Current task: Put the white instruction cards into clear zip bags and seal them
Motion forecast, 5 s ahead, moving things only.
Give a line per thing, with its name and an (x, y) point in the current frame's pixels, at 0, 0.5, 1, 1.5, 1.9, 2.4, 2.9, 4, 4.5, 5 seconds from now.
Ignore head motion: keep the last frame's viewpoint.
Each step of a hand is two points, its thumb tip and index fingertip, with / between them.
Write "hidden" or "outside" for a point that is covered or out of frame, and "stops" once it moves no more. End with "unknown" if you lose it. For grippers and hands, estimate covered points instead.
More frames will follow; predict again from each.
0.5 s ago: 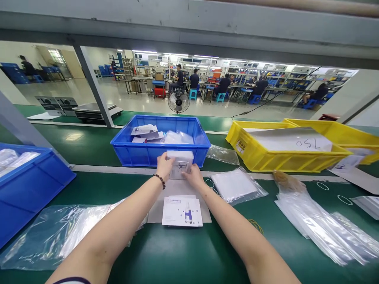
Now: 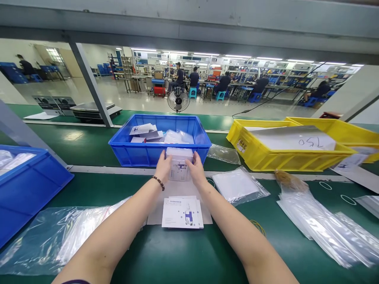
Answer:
clear zip bag: hidden hidden hidden hidden (157, 273) (161, 277) (164, 276) (171, 283) outside outside
right hand: (185, 160)/(192, 150) (187, 159)/(192, 150) (200, 191)/(201, 181) (181, 240)/(177, 235) (167, 256)/(163, 250) (177, 251)/(170, 242) (184, 238)/(184, 248) (192, 222)/(189, 215) (193, 220)/(192, 210) (192, 221)/(191, 212)

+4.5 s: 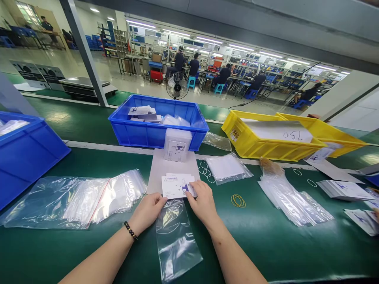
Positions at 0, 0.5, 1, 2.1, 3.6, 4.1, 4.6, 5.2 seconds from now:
clear zip bag: (176, 239) (175, 236) (175, 236) (173, 246) (173, 224) (172, 232) (170, 253) (170, 253)
white instruction card: (178, 186) (179, 187) (176, 188) (173, 249) (184, 231) (184, 238) (169, 262) (169, 262)
left hand: (168, 196)/(161, 207) (166, 195)/(162, 195) (169, 192)/(167, 202) (175, 209)/(175, 215) unknown
right hand: (188, 191)/(188, 184) (187, 191)/(186, 185) (186, 192)/(185, 185) (182, 222)/(179, 221) (176, 214)/(177, 213) (171, 218)/(172, 217) (180, 201)/(180, 206) (172, 204)/(168, 200)

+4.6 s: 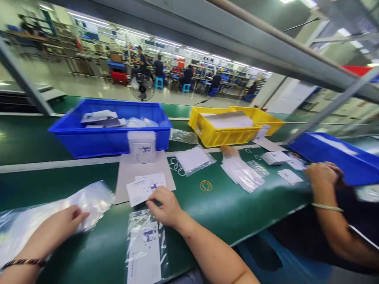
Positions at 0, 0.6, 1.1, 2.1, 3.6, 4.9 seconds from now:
clear zip bag: hidden (125, 212) (111, 233) (121, 249) (131, 244) (139, 206)
white instruction card: (146, 189) (146, 189) (146, 189) (146, 189) (139, 249) (147, 208)
left hand: (89, 214)/(77, 222) (126, 227)/(119, 238) (140, 203)/(138, 217) (132, 213)/(125, 221) (142, 211)/(144, 206) (137, 206)/(135, 216)
right hand: (148, 201)/(149, 206) (139, 206)/(137, 203) (141, 212)/(136, 213) (150, 222)/(153, 226) (146, 215)/(148, 221) (161, 185)/(166, 183)

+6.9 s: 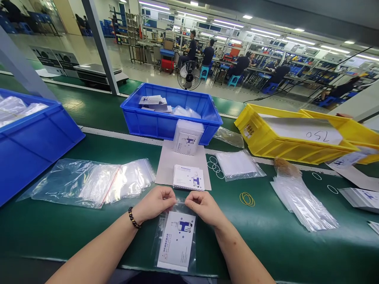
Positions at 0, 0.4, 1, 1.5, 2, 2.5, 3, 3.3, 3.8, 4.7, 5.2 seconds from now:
clear zip bag: hidden hidden (136, 176) (169, 218) (161, 202) (167, 209) (174, 223) (176, 224) (176, 227) (177, 230) (177, 236)
white instruction card: (189, 177) (189, 177) (189, 177) (189, 177) (189, 177) (189, 177) (189, 177) (186, 177) (184, 180) (185, 183) (192, 193)
left hand: (178, 200)/(174, 205) (180, 205)/(177, 210) (138, 173)/(136, 178) (182, 198)/(173, 206) (181, 195)/(174, 204) (174, 189)/(167, 198) (172, 190)/(172, 194) (171, 184)/(173, 184) (174, 185)/(166, 195) (177, 185)/(169, 199) (179, 204)/(178, 211)
right hand: (184, 201)/(187, 207) (180, 203)/(182, 212) (188, 194)/(186, 201) (184, 199)/(176, 187) (183, 196)/(182, 207) (180, 201)/(176, 199) (193, 192)/(191, 194) (196, 186)/(194, 181) (193, 188)/(191, 181) (195, 185)/(196, 175) (203, 184)/(202, 179)

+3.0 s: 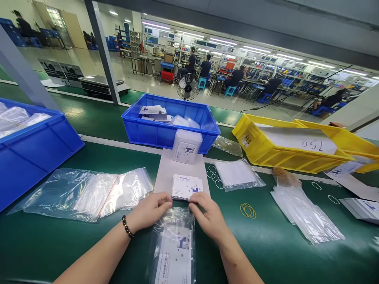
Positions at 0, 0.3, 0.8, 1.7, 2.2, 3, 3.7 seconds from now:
clear zip bag: (173, 237) (174, 239) (175, 243) (176, 246) (176, 252) (175, 249) (174, 248)
white instruction card: (187, 187) (186, 187) (184, 190) (184, 193) (191, 205) (174, 253) (174, 251)
left hand: (171, 201)/(171, 205) (169, 195)/(172, 194) (173, 196)/(165, 206) (176, 197)/(168, 211) (178, 217)/(177, 224) (179, 214)/(174, 217) (173, 212)/(172, 217)
right hand: (193, 203)/(191, 205) (195, 197)/(193, 191) (192, 198)/(191, 192) (194, 196)/(196, 185) (203, 195)/(201, 190) (185, 213)/(187, 217) (187, 213)/(188, 220)

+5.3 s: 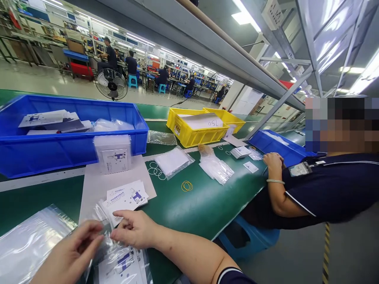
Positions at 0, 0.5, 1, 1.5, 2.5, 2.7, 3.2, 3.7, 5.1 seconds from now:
clear zip bag: (105, 233) (109, 246) (109, 256) (114, 265) (118, 271) (119, 273) (116, 279) (117, 271) (118, 275)
white instruction card: (126, 202) (126, 202) (126, 202) (126, 202) (120, 201) (127, 200) (115, 282) (117, 274) (118, 283)
right hand: (112, 233)/(110, 215) (109, 239)/(107, 226) (120, 225)/(124, 228) (118, 226)/(115, 235) (134, 196)/(134, 189) (139, 191)/(142, 182) (121, 240)/(127, 246) (124, 224)/(128, 226) (122, 221)/(119, 228)

